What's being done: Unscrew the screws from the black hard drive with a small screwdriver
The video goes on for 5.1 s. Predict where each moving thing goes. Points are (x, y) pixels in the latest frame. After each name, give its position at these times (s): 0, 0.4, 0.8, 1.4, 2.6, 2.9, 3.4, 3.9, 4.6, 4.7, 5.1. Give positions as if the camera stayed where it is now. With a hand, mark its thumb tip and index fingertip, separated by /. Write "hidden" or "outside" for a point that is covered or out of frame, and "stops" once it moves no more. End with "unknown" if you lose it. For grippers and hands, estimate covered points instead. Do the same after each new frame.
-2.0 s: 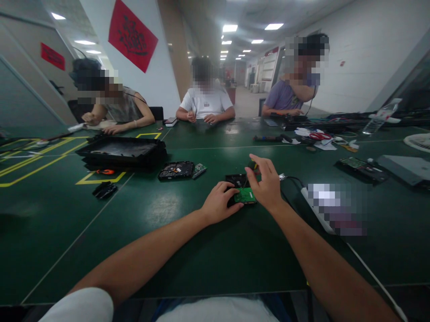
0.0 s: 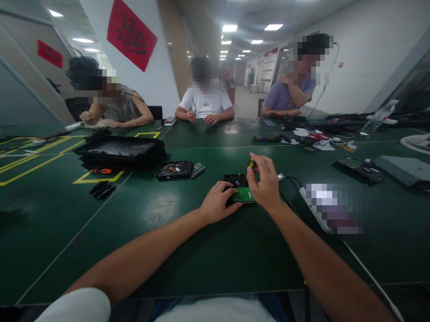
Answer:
right hand: (251, 169)/(250, 154) (250, 169)/(250, 154) (247, 170)/(248, 155) (250, 169)/(249, 151) (256, 162)/(252, 165) (263, 157)/(248, 164) (255, 161)/(249, 166) (261, 157)/(246, 170) (256, 161)/(247, 170) stops

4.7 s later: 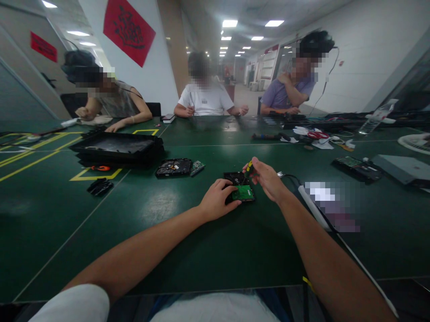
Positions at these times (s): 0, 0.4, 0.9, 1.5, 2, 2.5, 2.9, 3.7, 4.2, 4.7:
left hand: (239, 202)/(238, 190) (239, 203)/(238, 189) (239, 202)/(238, 190) (239, 196)/(237, 181) (286, 206)/(278, 174) (281, 214)/(278, 196) (232, 193)/(232, 181) (237, 202)/(236, 187) (229, 191)/(232, 185) (226, 192)/(232, 188)
right hand: (253, 158)/(245, 168) (253, 160)/(243, 166) (253, 158)/(245, 166) (256, 156)/(245, 165) (275, 190)/(266, 163) (253, 166)/(248, 171) (257, 156)/(247, 163) (263, 154)/(247, 164) (255, 157)/(249, 165) (262, 154)/(248, 165)

